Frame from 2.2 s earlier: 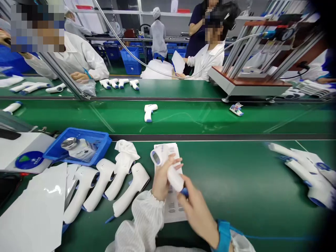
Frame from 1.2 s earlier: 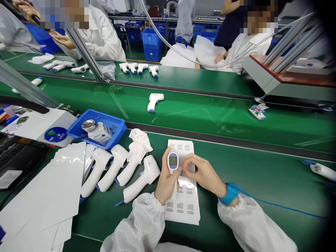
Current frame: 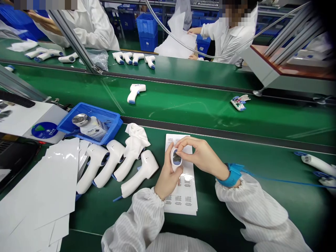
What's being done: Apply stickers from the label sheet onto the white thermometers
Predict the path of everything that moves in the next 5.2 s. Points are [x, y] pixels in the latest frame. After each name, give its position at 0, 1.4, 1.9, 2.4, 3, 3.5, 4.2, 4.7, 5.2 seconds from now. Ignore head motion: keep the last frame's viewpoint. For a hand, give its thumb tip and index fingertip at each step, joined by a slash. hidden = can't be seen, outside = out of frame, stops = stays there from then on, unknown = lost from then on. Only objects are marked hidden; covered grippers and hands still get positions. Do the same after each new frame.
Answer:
white infrared thermometer: [176, 161] [173, 163] [170, 152] [167, 152] [166, 154] [161, 154] [155, 156] stops
left hand: [183, 165]/[172, 142] [173, 155]/[174, 145] [172, 158]/[169, 142] [171, 160]/[165, 142] [169, 157]/[164, 142] [167, 160]/[159, 143] [165, 161]/[156, 144] [164, 162]/[156, 145] [161, 158]/[156, 143]
right hand: [179, 151]/[180, 154] [177, 150]/[178, 153] [180, 154]/[181, 153] [177, 159]/[177, 160] [174, 157]/[173, 148] [173, 156]/[173, 156] [170, 163]/[170, 168] [169, 158]/[170, 163] [167, 161]/[171, 155]

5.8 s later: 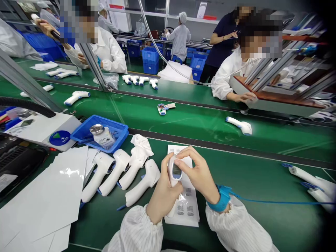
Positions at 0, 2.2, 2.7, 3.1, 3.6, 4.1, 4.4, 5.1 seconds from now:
white infrared thermometer: [175, 171] hidden [160, 115] stops
white infrared thermometer: [240, 126] hidden hidden hidden [187, 190] [181, 192] [182, 186] [185, 182]
white infrared thermometer: [322, 198] [322, 198] [322, 198] [303, 198] [279, 197] [272, 193] stops
open thermometer shell with circuit board: [165, 109] [162, 98] [219, 106] [219, 106] hidden hidden hidden hidden
left hand: [180, 182]/[173, 154] [142, 144]/[137, 133] unknown
right hand: [175, 161]/[177, 161] [154, 103]/[155, 100] [219, 125]/[220, 120] unknown

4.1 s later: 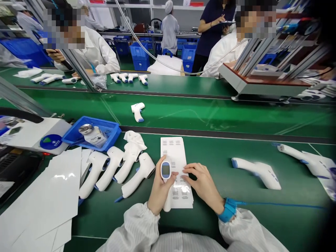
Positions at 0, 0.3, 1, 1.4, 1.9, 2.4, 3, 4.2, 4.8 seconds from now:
white infrared thermometer: [166, 176] [170, 168] [168, 160] [165, 159] [164, 158] [165, 161] [160, 158] [155, 151] [167, 119]
left hand: [175, 171]/[164, 156] [177, 171]/[166, 154] [180, 170]/[170, 153] [178, 174]/[170, 153] [178, 175]/[170, 153] [173, 171]/[169, 153] [169, 162]/[171, 155] [177, 171]/[169, 149] [164, 149]/[156, 140]
right hand: [184, 175]/[182, 173] [184, 173]/[181, 175] [180, 173]/[180, 175] [175, 163]/[176, 164] [175, 161]/[175, 163] [175, 161]/[175, 163] [174, 160]/[173, 160] [170, 158]/[171, 155] [166, 135]/[168, 128]

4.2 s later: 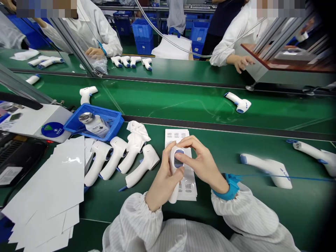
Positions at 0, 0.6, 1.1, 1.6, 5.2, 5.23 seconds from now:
white infrared thermometer: [177, 165] [173, 113] [78, 75] stops
white infrared thermometer: [239, 103] [239, 103] [220, 96] [175, 160] [175, 144] [175, 145]
left hand: [184, 166]/[176, 142] [171, 143]/[161, 132] [161, 148]/[164, 142] [180, 156]/[172, 139] unknown
right hand: [177, 153]/[179, 149] [172, 126]/[174, 119] [217, 100]/[220, 98] [188, 135]/[185, 132] [177, 136]/[177, 137] [177, 135]/[177, 137]

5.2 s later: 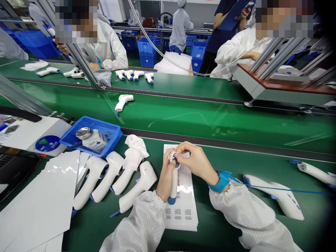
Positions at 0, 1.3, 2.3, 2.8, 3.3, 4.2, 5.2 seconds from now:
white infrared thermometer: [278, 194] [278, 194] [278, 194] [224, 187] [161, 179] [174, 178] [178, 177]
white infrared thermometer: [174, 172] [171, 173] [170, 110] stops
left hand: [174, 157]/[175, 150] [173, 159]/[170, 149] [172, 169]/[177, 163] [178, 167]/[182, 162] [173, 170]/[158, 152] [183, 176]/[170, 155] [183, 185]/[173, 158]
right hand: [177, 154]/[177, 156] [178, 158]/[179, 150] [209, 147]/[210, 135] unknown

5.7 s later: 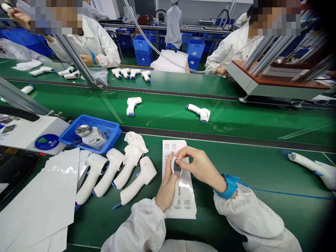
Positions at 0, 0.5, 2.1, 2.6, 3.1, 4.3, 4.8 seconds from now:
white infrared thermometer: [176, 169] [173, 168] [200, 109] stops
white infrared thermometer: [200, 112] [200, 112] [172, 108] [150, 166] [157, 152] [176, 165] [176, 169]
left hand: [178, 171]/[172, 154] [171, 160]/[168, 149] [174, 169]/[177, 161] [161, 158]/[153, 144] [166, 147]/[154, 134] [182, 169]/[172, 149] [177, 165]/[171, 150]
right hand: [179, 160]/[179, 163] [180, 154]/[179, 153] [173, 111]/[177, 109] [168, 151]/[165, 144] [168, 152]/[166, 154] [177, 156]/[178, 158] [178, 156]/[178, 158]

